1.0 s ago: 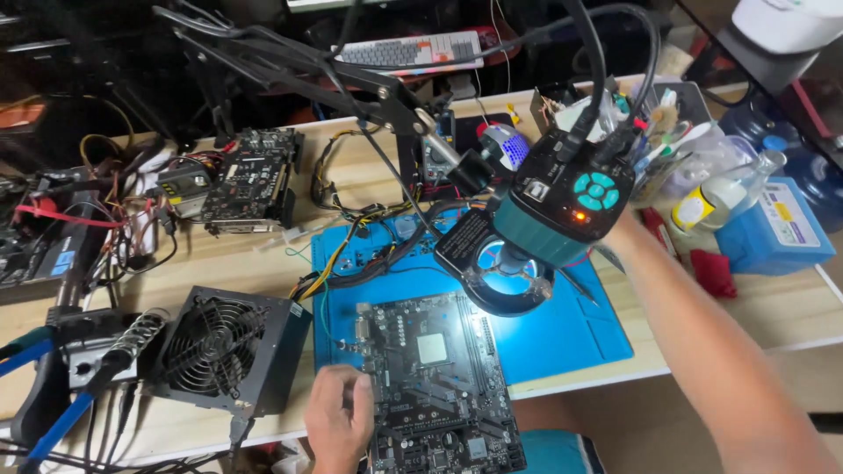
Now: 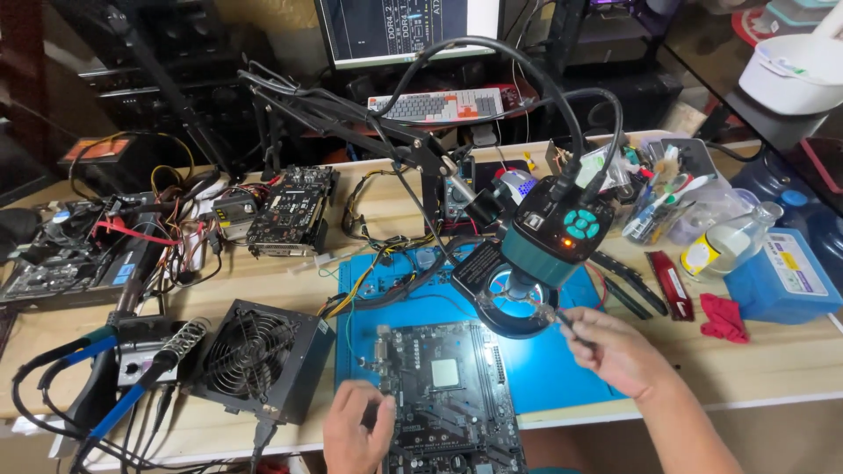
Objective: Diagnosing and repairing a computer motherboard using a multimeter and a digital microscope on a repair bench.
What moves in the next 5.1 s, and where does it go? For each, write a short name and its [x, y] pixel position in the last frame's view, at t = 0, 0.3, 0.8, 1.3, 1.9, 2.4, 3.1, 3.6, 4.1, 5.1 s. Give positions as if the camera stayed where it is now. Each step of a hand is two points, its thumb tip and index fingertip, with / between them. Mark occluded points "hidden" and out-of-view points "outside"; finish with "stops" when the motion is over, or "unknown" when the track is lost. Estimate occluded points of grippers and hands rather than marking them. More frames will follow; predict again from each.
black multimeter probe: [574, 330] [565, 347] [565, 347] [565, 347] [570, 377] [582, 398] [582, 397] [569, 402] [575, 373] [355, 360]
left hand: [388, 398]/[383, 408] [386, 396]/[382, 410] [386, 400]/[380, 408] [401, 406]/[380, 406] [403, 407]/[387, 401] [366, 379]/[369, 389] [417, 259]/[415, 264] [457, 264]/[453, 264] [520, 325]/[521, 320] [363, 361]/[360, 355]
right hand: [575, 326]/[563, 318] [559, 316]/[557, 304] [529, 213]/[529, 203] [549, 298]/[576, 305] [560, 377]/[558, 385] [557, 392]/[562, 402] [559, 392]/[568, 405] [555, 390]/[558, 400] [582, 366]/[563, 369] [550, 306]/[564, 306]

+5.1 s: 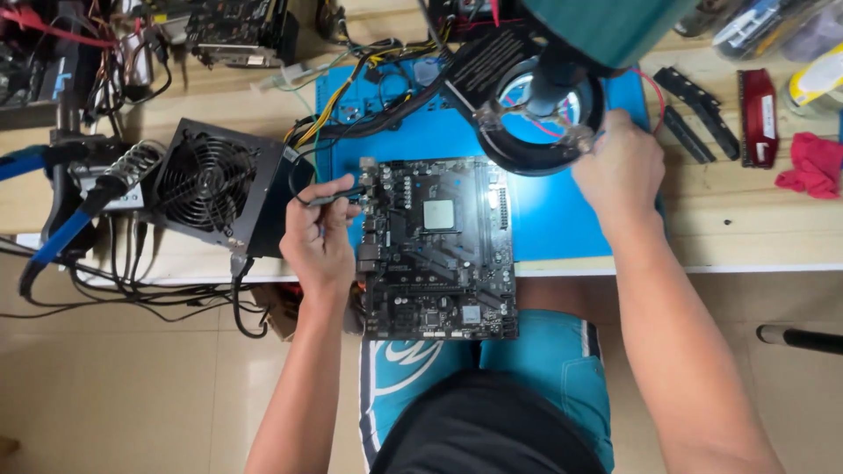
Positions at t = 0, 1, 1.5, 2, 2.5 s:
red multimeter probe: hidden [566, 205] [553, 215] stops
left hand: [340, 199]/[335, 191] [355, 192]/[355, 185] stops
right hand: [585, 143]/[604, 143] [533, 209]/[534, 208] [519, 220]/[520, 219] [519, 213]/[521, 213] [520, 212]/[523, 213]

